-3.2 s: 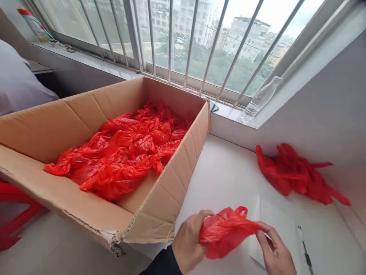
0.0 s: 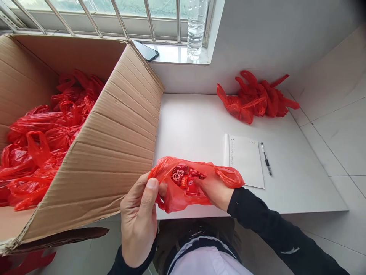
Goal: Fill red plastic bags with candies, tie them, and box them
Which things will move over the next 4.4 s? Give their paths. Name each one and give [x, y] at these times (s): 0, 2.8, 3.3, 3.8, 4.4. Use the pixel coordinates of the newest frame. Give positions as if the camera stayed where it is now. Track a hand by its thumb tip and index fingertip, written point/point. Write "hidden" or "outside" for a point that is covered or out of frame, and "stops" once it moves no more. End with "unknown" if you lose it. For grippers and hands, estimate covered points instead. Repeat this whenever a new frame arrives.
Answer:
red plastic bag of candies: [186, 185] [166, 208] [172, 206] [190, 205] [197, 190]
left hand: [156, 181]/[163, 182] [196, 213]/[206, 194] [214, 207]/[214, 206] [200, 200]/[208, 190] [189, 207]/[186, 177]

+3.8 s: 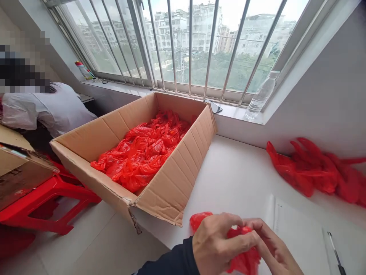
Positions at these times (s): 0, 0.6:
red plastic bag of candies: [232, 244] [237, 235]
left hand: [247, 244]/[257, 239] [228, 248]/[229, 214]
right hand: [251, 232]/[244, 236] [274, 231]/[271, 220]

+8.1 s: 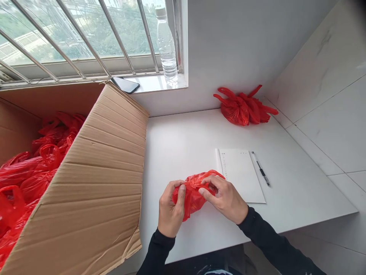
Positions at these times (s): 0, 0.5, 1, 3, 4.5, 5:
red plastic bag of candies: [196, 192] [197, 191] [197, 193] [197, 212] [191, 213] [196, 213]
left hand: [185, 187]/[187, 184] [186, 189]/[184, 178] [184, 191]/[183, 181] [180, 217]/[173, 192] [168, 214]/[168, 210] [178, 217]/[175, 195]
right hand: [202, 189]/[202, 188] [212, 185]/[210, 178] [214, 182]/[213, 179] [191, 272]/outside [203, 194]/[202, 200] [212, 197]/[210, 203]

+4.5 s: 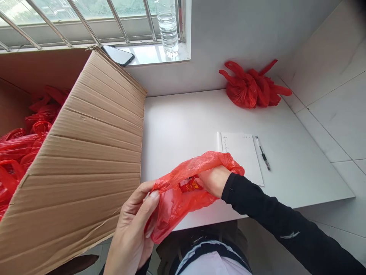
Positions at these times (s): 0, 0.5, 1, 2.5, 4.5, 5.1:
red plastic bag of candies: [186, 191] [192, 191] [195, 187] [195, 187] [204, 201] [204, 201]
left hand: [161, 190]/[162, 187] [171, 193]/[170, 173] [183, 191]/[172, 172] [183, 189]/[171, 169] [178, 190]/[174, 173] [180, 190]/[175, 172]
right hand: [200, 175]/[198, 180] [209, 178]/[206, 183] [219, 169]/[215, 176] [201, 167]/[199, 172] [211, 187]/[204, 185] [210, 185]/[206, 186]

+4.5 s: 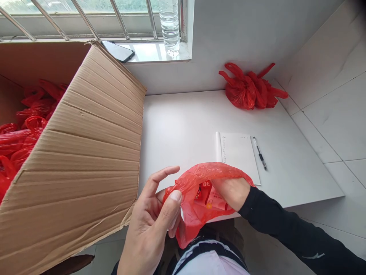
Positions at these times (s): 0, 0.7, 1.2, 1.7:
right hand: [210, 185]/[203, 183] [208, 184]/[205, 185] [199, 190]/[204, 189] [202, 193]/[206, 197]

